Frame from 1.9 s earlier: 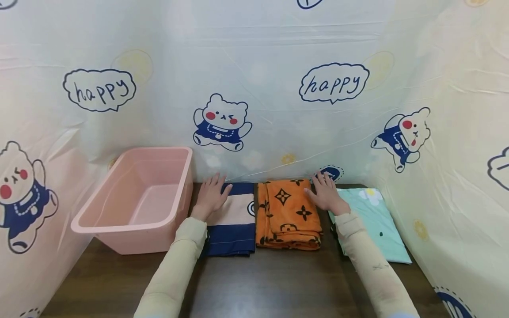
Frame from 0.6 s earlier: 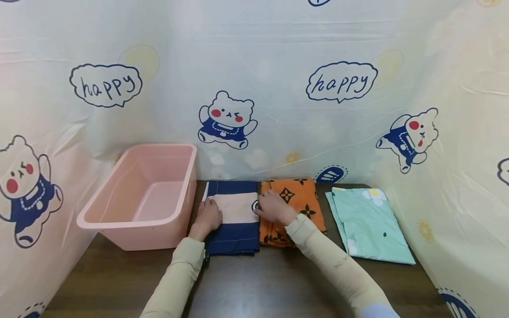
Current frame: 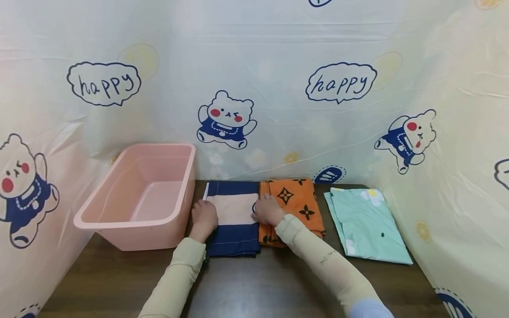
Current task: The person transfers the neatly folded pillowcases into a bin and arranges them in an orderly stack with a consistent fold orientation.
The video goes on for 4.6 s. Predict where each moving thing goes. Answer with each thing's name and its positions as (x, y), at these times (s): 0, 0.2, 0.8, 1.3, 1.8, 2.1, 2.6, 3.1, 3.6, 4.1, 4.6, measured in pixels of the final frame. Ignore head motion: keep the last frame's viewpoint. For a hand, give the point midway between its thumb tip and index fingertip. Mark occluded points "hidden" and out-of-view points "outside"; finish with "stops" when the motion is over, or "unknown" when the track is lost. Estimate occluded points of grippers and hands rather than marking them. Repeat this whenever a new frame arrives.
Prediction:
navy and pink striped folded pillowcase: (233, 216) (233, 215) (233, 216) (232, 216) (232, 210) (234, 207) (238, 205) (238, 201) (236, 197) (233, 192) (230, 190)
left hand: (200, 210) (198, 212) (202, 214) (203, 210) (202, 205) (203, 201) (206, 198) (202, 192) (200, 189) (198, 184) (194, 183)
right hand: (249, 212) (249, 215) (249, 218) (244, 217) (245, 205) (248, 203) (254, 202) (255, 199) (255, 195) (255, 192) (253, 190)

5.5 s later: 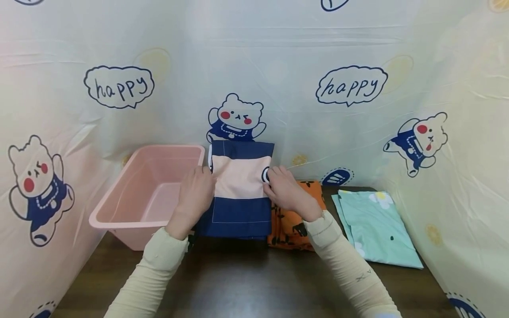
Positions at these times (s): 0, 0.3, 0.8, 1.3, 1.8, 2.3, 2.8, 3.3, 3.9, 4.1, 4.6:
navy and pink striped folded pillowcase: (238, 186) (235, 185) (225, 179) (217, 177) (208, 175) (200, 174) (192, 171) (188, 169) (178, 165) (174, 165) (168, 164)
left hand: (203, 178) (200, 178) (189, 170) (180, 169) (170, 170) (161, 167) (156, 155) (154, 152) (144, 154) (141, 153) (134, 153)
right hand: (261, 185) (258, 182) (249, 178) (241, 174) (233, 172) (225, 169) (218, 168) (213, 165) (206, 161) (202, 162) (196, 162)

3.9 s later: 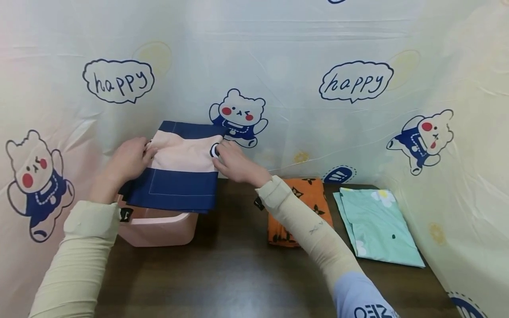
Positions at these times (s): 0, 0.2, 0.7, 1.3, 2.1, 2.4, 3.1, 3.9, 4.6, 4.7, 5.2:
navy and pink striped folded pillowcase: (179, 162) (175, 162) (168, 161) (160, 163) (154, 166) (151, 170) (152, 174) (171, 194) stops
left hand: (144, 151) (141, 150) (134, 150) (125, 150) (118, 152) (115, 157) (115, 163) (126, 152) (161, 168) (169, 170) (231, 194)
right hand: (207, 158) (203, 159) (197, 159) (190, 161) (183, 163) (181, 167) (183, 170) (195, 168) (232, 181) (239, 185) (271, 202)

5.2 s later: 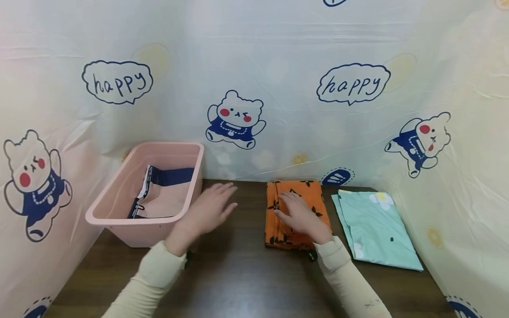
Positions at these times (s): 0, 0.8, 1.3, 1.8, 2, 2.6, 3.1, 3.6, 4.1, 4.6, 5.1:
left hand: (228, 195) (264, 215) (268, 206) (270, 208) (269, 210) (271, 213) (271, 214) (269, 221) stops
right hand: (268, 203) (315, 206) (313, 212) (307, 216) (306, 216) (307, 217) stops

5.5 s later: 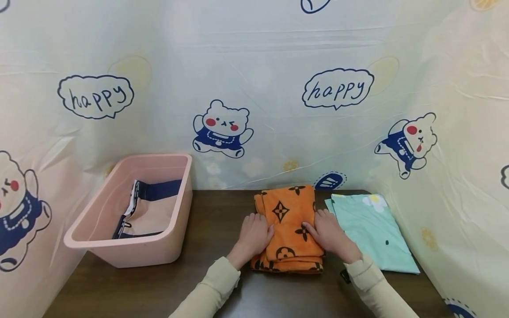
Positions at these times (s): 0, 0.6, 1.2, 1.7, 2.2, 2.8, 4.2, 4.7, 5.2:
orange patterned folded pillowcase: (286, 228) (285, 226) (280, 224) (276, 223) (273, 222) (268, 218) (256, 204) (250, 200) (245, 200)
left hand: (261, 229) (257, 226) (252, 224) (246, 221) (242, 219) (237, 215) (223, 201) (218, 197) (213, 193)
right hand: (301, 227) (300, 224) (295, 221) (289, 221) (285, 220) (282, 216) (270, 202) (267, 201) (263, 198)

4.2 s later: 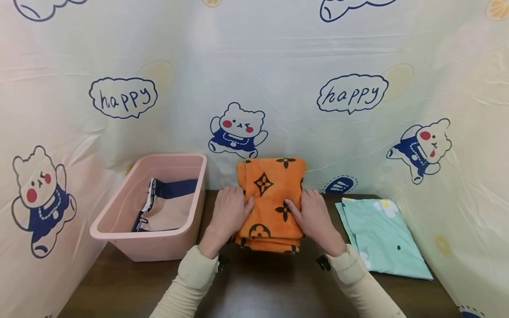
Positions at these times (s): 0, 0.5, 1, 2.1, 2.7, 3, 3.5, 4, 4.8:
orange patterned folded pillowcase: (271, 203) (266, 199) (261, 198) (249, 193) (241, 190) (238, 187) (231, 185) (223, 183) (211, 180)
left hand: (239, 199) (235, 195) (230, 191) (217, 186) (206, 184) (204, 181) (197, 178) (187, 175) (173, 171)
right hand: (285, 202) (282, 200) (278, 197) (265, 191) (256, 187) (255, 186) (247, 180) (239, 178) (228, 175)

